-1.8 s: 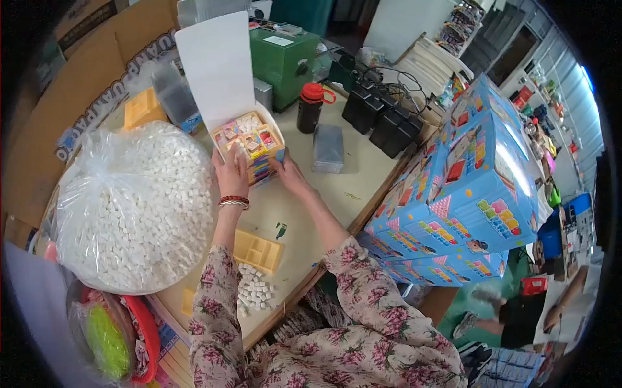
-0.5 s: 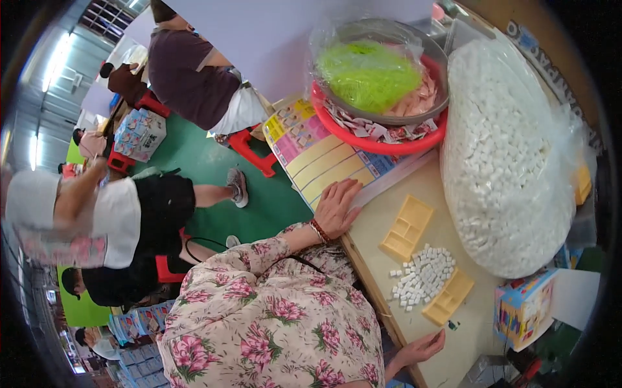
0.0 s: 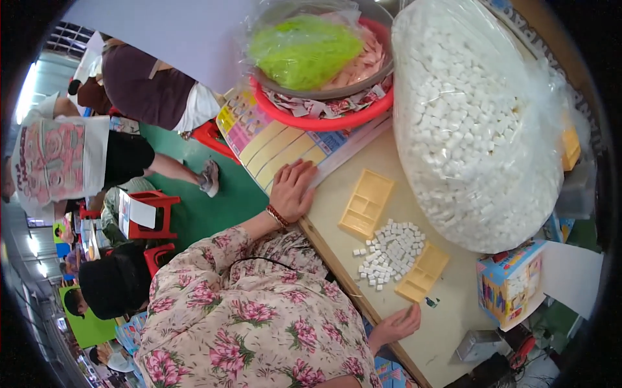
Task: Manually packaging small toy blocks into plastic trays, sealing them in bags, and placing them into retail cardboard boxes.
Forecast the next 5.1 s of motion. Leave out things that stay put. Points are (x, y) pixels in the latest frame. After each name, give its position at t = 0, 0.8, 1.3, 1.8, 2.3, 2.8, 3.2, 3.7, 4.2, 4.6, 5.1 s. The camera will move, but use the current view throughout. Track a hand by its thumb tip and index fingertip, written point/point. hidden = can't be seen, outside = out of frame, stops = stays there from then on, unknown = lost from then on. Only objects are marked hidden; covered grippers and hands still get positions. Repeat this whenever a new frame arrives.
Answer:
left hand: (313, 190)/(315, 168) (262, 198)/(267, 197) (251, 257)/(252, 267) (254, 264)/(257, 272) (254, 266)/(257, 274) (254, 264)/(255, 273) (254, 265)/(255, 273) (256, 265)/(259, 271) (270, 224)/(264, 226) (307, 242)/(312, 238) (358, 219)/(384, 196)
right hand: (407, 312)/(416, 305) (387, 324)/(393, 321) (381, 297)/(385, 294) (379, 292)/(382, 291) (373, 295)/(375, 296) (366, 295)/(367, 298) (359, 293)/(360, 297) (349, 285)/(350, 291) (353, 315)/(350, 322) (350, 310)/(350, 311) (419, 290)/(436, 288)

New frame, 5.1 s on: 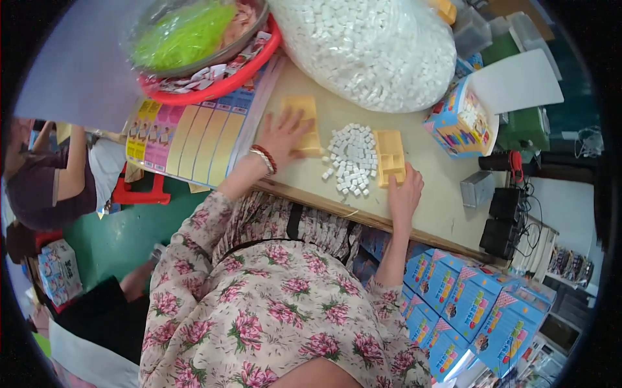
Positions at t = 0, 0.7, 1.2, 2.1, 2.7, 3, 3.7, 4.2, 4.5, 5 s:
yellow plastic compartment tray: (390, 158) (391, 176) (391, 176) (391, 176) (391, 176) (389, 176) (391, 182) (407, 167) (411, 161) (411, 161)
yellow plastic compartment tray: (301, 126) (286, 116) stops
handful of small white blocks: hidden (352, 179) (347, 166) (395, 160) (395, 156) (389, 159) (390, 165) (401, 156) stops
left hand: (302, 156)/(311, 122) (325, 189)/(328, 142) (340, 177)/(351, 155) (388, 165)/(400, 156) (387, 152)/(402, 143) (376, 157)/(384, 148) (347, 139)/(348, 130) (317, 164)/(320, 132) (323, 163)/(329, 131) (337, 164)/(345, 142)
right hand: (395, 177)/(407, 166) (367, 200)/(380, 185) (350, 181)/(361, 159) (397, 170)/(402, 156) (412, 173)/(420, 165) (400, 179)/(403, 176) (410, 175)/(411, 171) (381, 186)/(391, 174) (357, 176)/(374, 152) (346, 165)/(355, 143)

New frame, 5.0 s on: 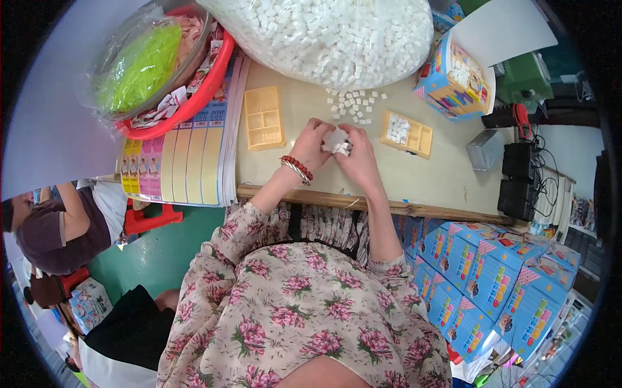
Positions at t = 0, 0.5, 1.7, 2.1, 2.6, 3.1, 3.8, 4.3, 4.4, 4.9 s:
handful of small white blocks: (336, 143) (288, 133) (286, 119) (285, 118) (291, 123) stops
left hand: (330, 153)/(332, 128) (286, 147)/(282, 124) (281, 125)/(282, 111) (281, 137)/(278, 127) (276, 142)/(275, 130) (276, 149)/(279, 142) (284, 137)/(280, 131) (276, 158)/(275, 150) (274, 159)/(270, 151) (272, 163)/(269, 157)
right hand: (339, 152)/(343, 128) (293, 144)/(290, 120) (304, 115)/(296, 104) (306, 119)/(301, 114) (306, 131)/(303, 125) (305, 146)/(304, 138) (346, 146)/(345, 137) (355, 142)/(354, 132) (372, 141)/(370, 129) (333, 187)/(332, 184)

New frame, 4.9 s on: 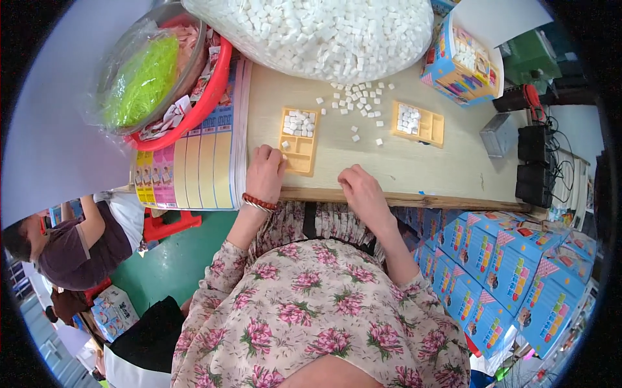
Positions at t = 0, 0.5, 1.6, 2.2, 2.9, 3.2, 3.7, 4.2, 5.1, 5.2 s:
yellow plastic compartment tray: (418, 124) (418, 124) (418, 124) (418, 124) (418, 124) (437, 135) (429, 141) (414, 155) (402, 152) (402, 152)
yellow plastic compartment tray: (298, 141) (298, 141) (298, 141) (298, 141) (299, 143) (302, 142) (285, 140) stops
handful of small white blocks: (408, 119) (408, 119) (408, 119) (408, 119) (408, 119) (413, 128) (420, 141) (410, 140) (402, 134) (402, 134)
handful of small white blocks: (299, 123) (299, 123) (299, 123) (299, 123) (304, 126) (307, 126) (293, 124) (282, 122) stops
pile of small white blocks: (358, 99) (358, 99) (355, 116) (364, 125) stops
left hand: (283, 162)/(279, 157) (278, 169)/(278, 163) (353, 109)/(350, 87) (338, 141)/(336, 104) (308, 140)/(303, 110) (311, 145)/(300, 110) (304, 148)/(292, 113) (389, 169)/(399, 133) (347, 163)/(360, 133) (345, 164)/(357, 135)
right hand: (346, 183)/(345, 179) (294, 152)/(294, 149) (360, 105)/(362, 86) (397, 135)/(399, 115) (384, 145)/(389, 118) (414, 120)/(418, 105) (434, 131)/(429, 122) (426, 153)/(428, 152) (491, 127)/(516, 144) (489, 125)/(514, 139)

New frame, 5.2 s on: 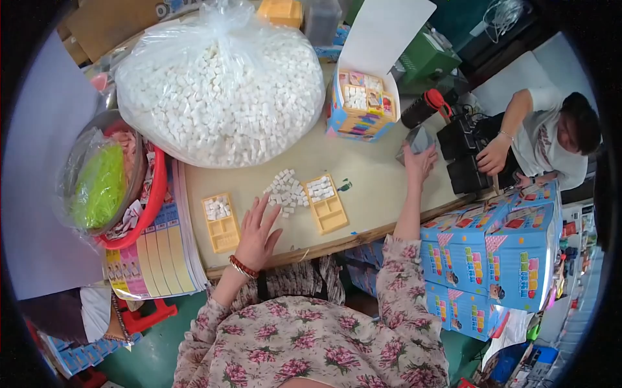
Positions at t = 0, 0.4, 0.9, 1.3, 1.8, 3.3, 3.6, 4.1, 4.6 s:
stack of clear plastic covers: (417, 145) (390, 161) (378, 172) stops
left hand: (277, 232)/(279, 205) (274, 237)/(275, 213) (243, 247)/(232, 226) (219, 248)/(208, 230) (114, 225)/(110, 214) (80, 167)/(78, 165) (81, 162)/(79, 161) (86, 164)/(85, 163) (77, 174)/(77, 171)
right hand: (404, 145)/(433, 145) (375, 175)/(403, 160) (412, 121)/(401, 111) (399, 144)/(406, 120) (412, 136)/(417, 128) (360, 180)/(356, 173) (295, 186)/(289, 180) (137, 157)/(132, 153) (145, 161)/(141, 156)

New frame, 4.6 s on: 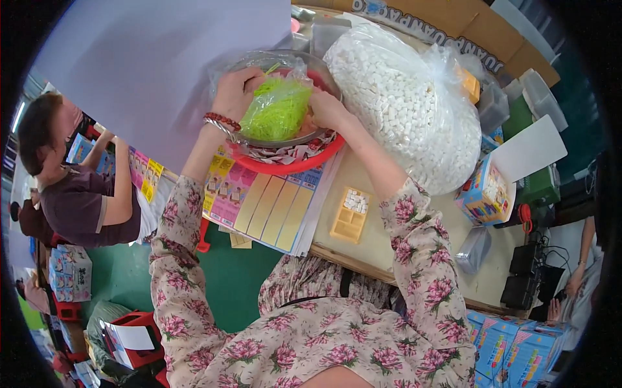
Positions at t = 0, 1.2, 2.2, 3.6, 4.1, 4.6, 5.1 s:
small pink packet: hidden (326, 88) (348, 233) stops
thin lime green plastic sticks: (269, 71) (258, 59) (327, 146) hidden hidden hidden hidden
left hand: (260, 79)/(259, 77) (251, 72)/(250, 72) (312, 151)/(316, 146) (329, 231)/(329, 231) (350, 237)/(350, 234) (359, 258)/(364, 246) (381, 264)/(383, 261)
right hand: (312, 120)/(309, 113) (320, 93)/(316, 92) (367, 224)/(366, 223) (309, 112)/(308, 108) (370, 106)/(369, 104) (285, 98)/(283, 94) (352, 123)/(351, 123)

